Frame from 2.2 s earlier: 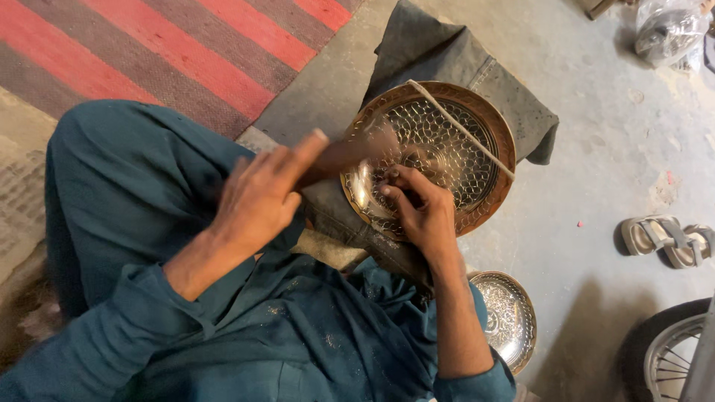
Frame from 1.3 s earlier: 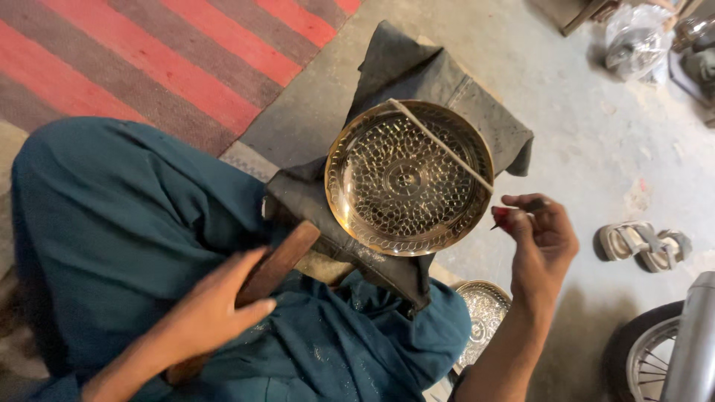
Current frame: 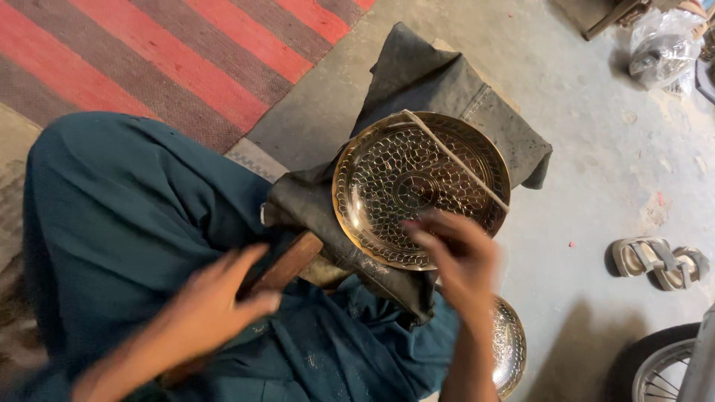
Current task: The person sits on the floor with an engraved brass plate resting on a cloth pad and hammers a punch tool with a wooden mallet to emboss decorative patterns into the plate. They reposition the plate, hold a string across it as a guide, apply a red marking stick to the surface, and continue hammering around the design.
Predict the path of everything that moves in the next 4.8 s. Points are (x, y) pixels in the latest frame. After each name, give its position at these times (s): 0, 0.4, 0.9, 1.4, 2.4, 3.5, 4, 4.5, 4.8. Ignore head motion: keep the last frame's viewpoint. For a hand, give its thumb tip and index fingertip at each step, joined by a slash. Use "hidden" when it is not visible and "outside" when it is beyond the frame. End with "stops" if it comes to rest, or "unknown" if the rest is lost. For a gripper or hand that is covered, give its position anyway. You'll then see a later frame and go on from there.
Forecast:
dark wooden mallet stick: (248, 299) (242, 289) (276, 208) (277, 188) (257, 193) (267, 175) (273, 177) (254, 177) (255, 189)
small metal punch tool: (430, 227) (368, 188) (364, 188) (364, 185) (359, 191) (358, 185) (361, 181) (351, 184) (368, 190)
left hand: (275, 298)/(265, 240) (249, 321)/(244, 267) (263, 247)/(261, 198) (261, 218)/(270, 156) (245, 196)/(279, 160) (252, 205)/(261, 143) (257, 211)/(267, 145) (241, 208)/(246, 151) (243, 221)/(250, 157)
right hand: (423, 235)/(431, 215) (360, 198)/(359, 180) (357, 200)/(359, 179) (356, 196)/(361, 177) (355, 197)/(355, 183) (356, 196)/(355, 179) (354, 190)/(358, 172) (348, 199)/(347, 179) (361, 201)/(360, 185)

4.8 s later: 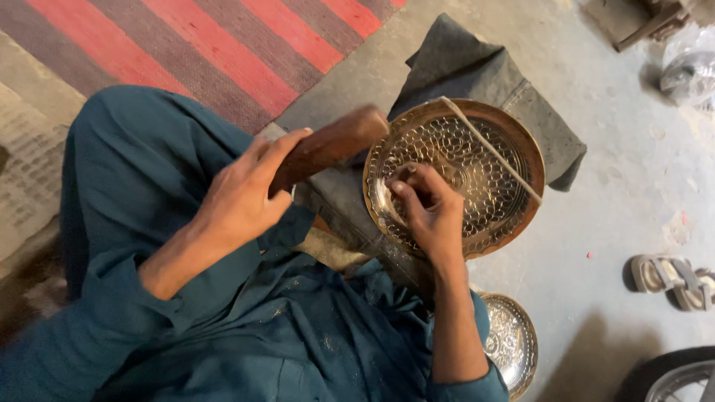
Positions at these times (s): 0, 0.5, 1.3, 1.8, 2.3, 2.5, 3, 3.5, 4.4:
dark wooden mallet stick: (302, 161) (318, 173) (328, 162) (306, 165) (326, 153) (324, 154) (303, 159) (317, 161) (299, 177)
small metal punch tool: (406, 173) (403, 178) (404, 179) (402, 184) (401, 181) (402, 180) (402, 182) (400, 174) (389, 187)
left hand: (286, 192)/(301, 129) (302, 200)/(319, 143) (303, 179)/(338, 129) (296, 163)/(340, 136) (300, 172)/(330, 122) (304, 174)/(329, 123) (294, 162)/(334, 127) (295, 190)/(320, 134) (284, 187)/(322, 145)
right hand: (398, 183)/(398, 168) (395, 188)/(400, 169) (396, 189)/(403, 174) (395, 190)/(399, 176) (396, 191)/(400, 173) (397, 191)/(399, 172) (395, 192)/(397, 178) (395, 186)/(396, 168) (385, 194)/(386, 180)

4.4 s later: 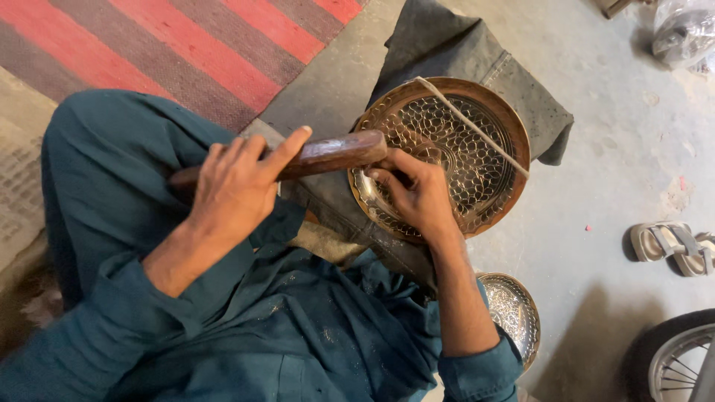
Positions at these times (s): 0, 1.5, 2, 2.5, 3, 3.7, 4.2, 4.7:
dark wooden mallet stick: (284, 164) (281, 225) (316, 173) (353, 145) (319, 147) (342, 149) (323, 145) (326, 147)
small metal punch tool: (377, 168) (421, 189) (421, 189) (423, 188) (417, 195) (420, 191) (416, 197) hidden
left hand: (270, 175)/(304, 129) (279, 260)/(283, 199) (292, 198)/(325, 140) (320, 163)/(364, 115) (324, 146)/(373, 127) (322, 148)/(366, 124) (321, 143)/(366, 124) (324, 143)/(371, 116)
right hand: (373, 176)/(373, 161) (412, 193)/(420, 179) (410, 192)/(420, 176) (410, 192)/(424, 179) (408, 194)/(421, 184) (409, 195)/(418, 181) stops

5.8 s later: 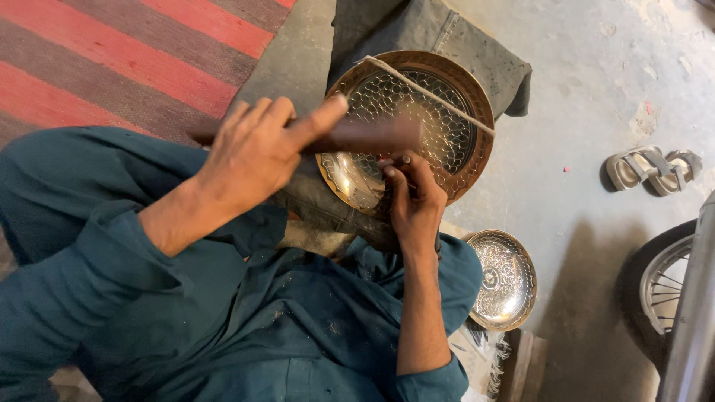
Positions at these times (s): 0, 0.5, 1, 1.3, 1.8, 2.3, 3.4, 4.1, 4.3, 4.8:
dark wooden mallet stick: (313, 135) (290, 136) (311, 158) (307, 140) (315, 135) (314, 131) (303, 131) (320, 132) (330, 127) (313, 130)
left hand: (293, 141)/(338, 98) (282, 131)/(336, 104) (291, 188)/(328, 119) (286, 149)/(339, 105) (302, 133)/(356, 99) (306, 129)/(353, 103) (295, 127)/(345, 99) (300, 156)/(340, 99) (302, 141)/(347, 94) (289, 139)/(338, 90)

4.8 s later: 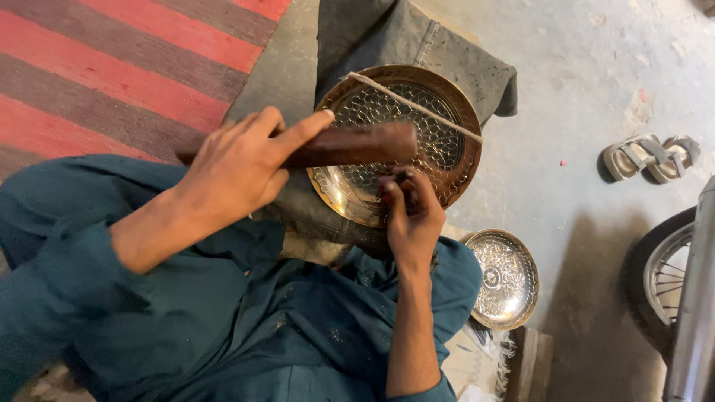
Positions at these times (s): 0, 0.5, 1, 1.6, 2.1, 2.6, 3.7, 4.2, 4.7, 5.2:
dark wooden mallet stick: (304, 148) (306, 165) (311, 152) (297, 148) (319, 146) (294, 146) (300, 165) (315, 150) (293, 170) (264, 288)
small metal punch tool: (402, 178) (399, 182) (400, 182) (400, 187) (399, 182) (399, 187) (395, 178) (394, 180) (434, 186) (507, 160)
left hand: (281, 158)/(325, 110) (282, 189)/(317, 127) (298, 161)/(343, 109) (291, 140)/(344, 114) (293, 142)/(342, 118) (292, 148)/(339, 120) (281, 190)/(312, 130) (283, 156)/(329, 122) (265, 193)/(298, 140) (285, 242)/(271, 200)
right hand: (392, 184)/(396, 168) (390, 188)/(400, 171) (387, 187)/(400, 175) (386, 188)/(398, 175) (386, 188)/(395, 177) (387, 190)/(395, 174) (386, 186)/(389, 172) (384, 189)/(389, 172) (433, 184)/(435, 174) (510, 153)/(512, 139)

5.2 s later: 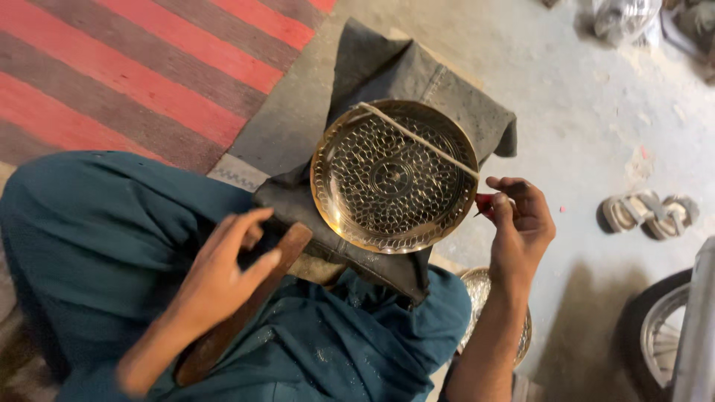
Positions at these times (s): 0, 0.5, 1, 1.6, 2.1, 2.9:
dark wooden mallet stick: (246, 304) (245, 302) (245, 302) (248, 290) (267, 192) (263, 175)
small metal punch tool: (496, 202) (492, 187) (527, 194) (367, 180) stops
left hand: (271, 259)/(263, 217) (318, 167)/(310, 160) (340, 112)/(338, 94) (254, 310)/(244, 269) (250, 223)/(254, 169) (255, 178)/(294, 140)
right hand: (499, 195)/(502, 182) (482, 184)/(485, 171) (519, 193)/(525, 184) (355, 188)/(357, 172) (354, 190)/(358, 173) (353, 192)/(360, 179)

